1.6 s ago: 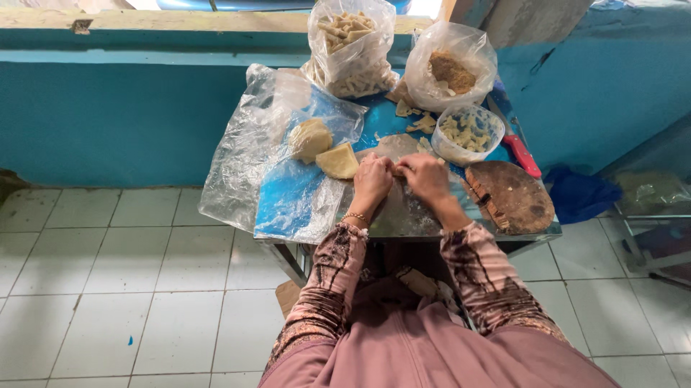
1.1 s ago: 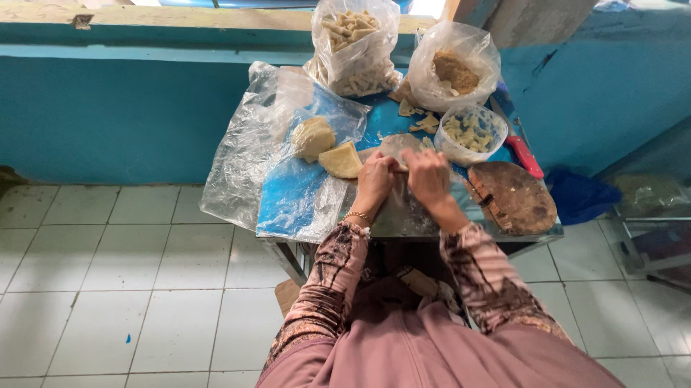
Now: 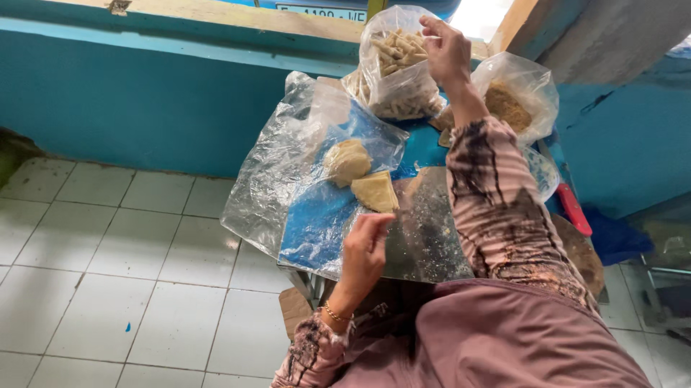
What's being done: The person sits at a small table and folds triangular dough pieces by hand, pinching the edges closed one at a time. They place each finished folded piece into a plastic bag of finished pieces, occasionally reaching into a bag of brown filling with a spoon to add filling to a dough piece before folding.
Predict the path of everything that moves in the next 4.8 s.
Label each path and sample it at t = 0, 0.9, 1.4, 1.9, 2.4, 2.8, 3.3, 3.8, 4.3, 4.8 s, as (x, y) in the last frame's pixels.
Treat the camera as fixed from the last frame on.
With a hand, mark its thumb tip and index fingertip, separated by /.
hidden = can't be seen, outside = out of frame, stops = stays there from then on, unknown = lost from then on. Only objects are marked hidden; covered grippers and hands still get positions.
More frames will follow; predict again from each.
triangular dough wrapper: hidden (398, 162) (426, 211) (447, 207) (428, 206) (423, 203) (424, 208) (434, 211) stops
rounded dough wrapper: hidden hidden (435, 229) (406, 242) (418, 240) (440, 237) stops
left hand: (384, 227)/(390, 217) (365, 208)/(373, 185) (418, 209)/(420, 207) (397, 216)/(399, 217) (406, 222)/(409, 221) (422, 233)/(418, 230) (420, 230)/(415, 227) (421, 227)/(416, 225) (418, 228)/(419, 218) (415, 229)/(419, 219)
right hand: (425, 35)/(421, 17) (409, 156)/(402, 157) (432, 211)/(426, 205) (455, 205)/(452, 200) (451, 214)/(448, 202) (439, 219)/(440, 213) (433, 205)/(432, 200) (489, 197)/(499, 188) (479, 201)/(474, 189) (455, 203)/(433, 191)

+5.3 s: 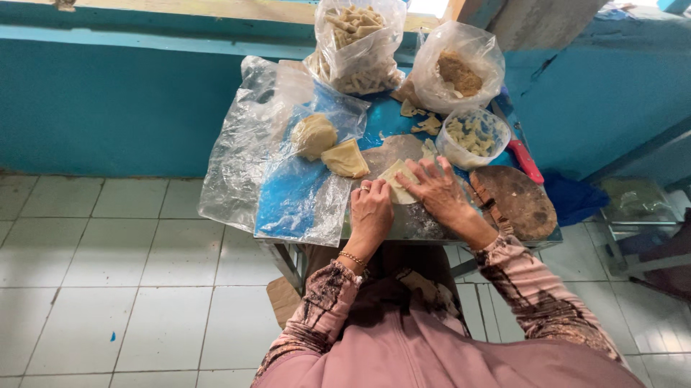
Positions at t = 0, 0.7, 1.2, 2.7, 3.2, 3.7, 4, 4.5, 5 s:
small cream plastic spoon: (451, 89) (451, 89) (451, 89) (449, 95) (468, 97) (442, 151) (416, 189) (414, 186) (425, 178)
left hand: (386, 199)/(388, 191) (387, 198)/(387, 190) (387, 198)/(387, 188) (387, 217)/(388, 199) (390, 216)/(389, 201) (384, 201)/(387, 191) (390, 204)/(395, 191) (390, 209)/(400, 192) (387, 210)/(393, 195)
right hand: (416, 187)/(399, 174) (419, 196)/(403, 182) (465, 157)/(467, 147) (453, 103)/(469, 109) (486, 90)/(485, 91) (466, 149)/(462, 149) (433, 184)/(431, 181) (431, 186)/(430, 182) (444, 172)/(443, 170)

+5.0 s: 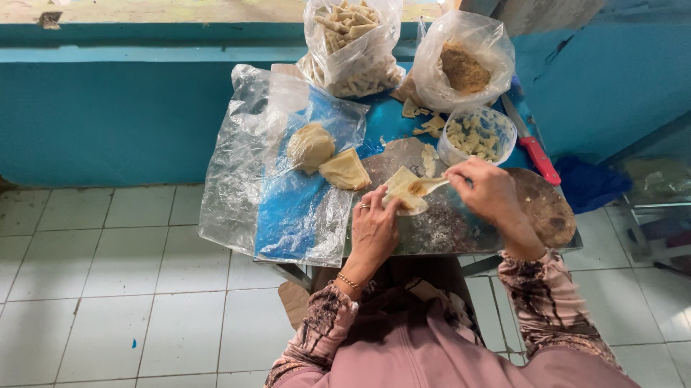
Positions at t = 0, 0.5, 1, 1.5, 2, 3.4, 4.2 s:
small cream plastic spoon: (430, 185) (446, 167) (455, 125) (464, 82) stops
left hand: (391, 216)/(397, 201) (393, 217)/(398, 200) (386, 212)/(382, 207) (392, 201)/(390, 194) (392, 207)/(394, 203) (408, 215)/(404, 215) (404, 211)/(402, 211)
right hand: (451, 175)/(449, 173) (471, 155)/(469, 151) (463, 84)/(457, 76) (416, 205)/(423, 198) (406, 213)/(406, 202) (415, 223)/(418, 217) (411, 220)/(414, 214)

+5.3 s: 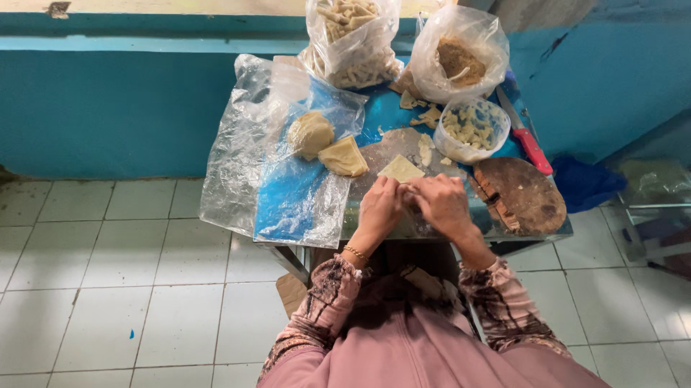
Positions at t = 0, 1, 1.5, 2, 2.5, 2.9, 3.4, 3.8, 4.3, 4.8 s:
triangular dough wrapper: (401, 169) (402, 171) (409, 182) (406, 196) stops
rounded dough wrapper: (404, 188) (398, 174) (395, 166) stops
small cream plastic spoon: (460, 74) (460, 74) (460, 74) (460, 74) (460, 74) (460, 74) (460, 74) (457, 76) (471, 81) (420, 188)
left hand: (403, 186)/(398, 190) (383, 177)/(381, 172) (395, 173)/(391, 170) (394, 199)/(394, 194) (390, 210)/(389, 202) (390, 210)/(390, 202) (390, 211)/(390, 205) (391, 215)/(391, 208) (390, 209)/(390, 203) (392, 202)/(398, 189)
right hand: (411, 194)/(408, 182) (417, 175)/(426, 170) (416, 180)/(422, 172) (464, 150)/(469, 145) (421, 196)/(400, 179) (419, 184)/(411, 172) (473, 117)/(469, 102) (466, 71)/(462, 70) (490, 82)/(487, 88) (437, 183)/(436, 179)

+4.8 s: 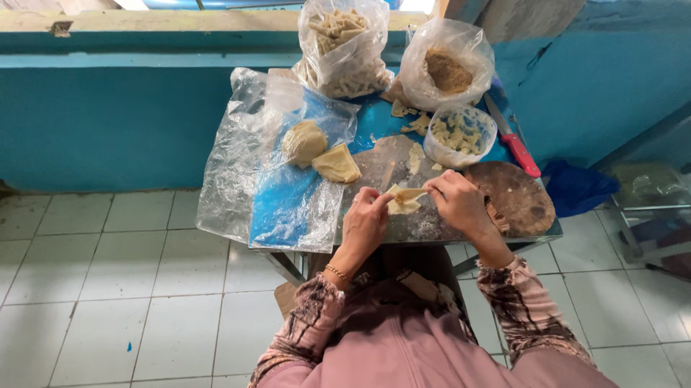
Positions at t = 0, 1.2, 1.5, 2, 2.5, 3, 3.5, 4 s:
small cream plastic spoon: (412, 194) (457, 82) (467, 80) (432, 162) (410, 194) (459, 77) hidden hidden
left hand: (385, 208)/(391, 196) (384, 214)/(386, 206) (386, 217)/(387, 208) (378, 206)/(383, 199) (385, 212)/(390, 200) (379, 209)/(377, 200) (381, 206)/(378, 204) (386, 209)/(384, 198)
right hand: (429, 189)/(429, 186) (469, 66)/(472, 71) (485, 74)/(486, 76) (454, 159)/(451, 157) (426, 188)/(424, 186) (475, 67)/(470, 67) (418, 210)/(424, 203) (403, 203)/(407, 194)

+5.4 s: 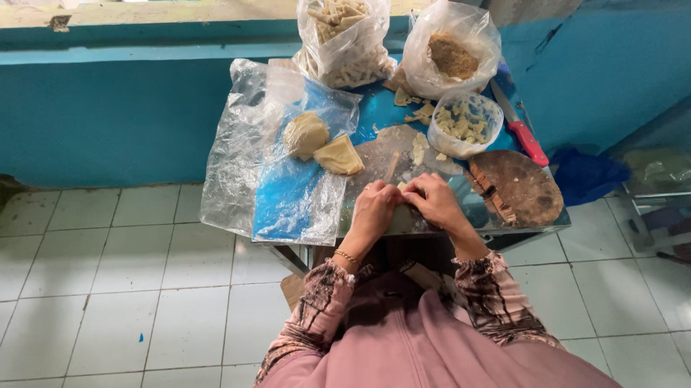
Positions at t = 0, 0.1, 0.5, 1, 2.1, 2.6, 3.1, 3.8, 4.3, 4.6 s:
second triangular dough wrapper: hidden hidden hidden hidden hidden (343, 137) (378, 173) (396, 167) stops
second rounded dough wrapper: hidden hidden hidden hidden hidden hidden (383, 183) (368, 196) (394, 186) (400, 183)
left hand: (398, 198)/(396, 197) (397, 196)/(397, 196) (395, 187)/(396, 189) (401, 191)/(400, 187) (393, 191)/(397, 178) (337, 173)/(342, 156) (377, 168)/(370, 164) (358, 186)/(354, 184) (387, 183)/(386, 175) (390, 184)/(385, 178)
right hand: (406, 194)/(407, 190) (406, 194)/(412, 193) (407, 187)/(407, 184) (407, 185)/(408, 181) (343, 121)/(345, 118) (349, 138)/(347, 138) (389, 174)/(383, 168) (412, 183)/(399, 169) (407, 185)/(403, 178) (403, 174)/(404, 165)

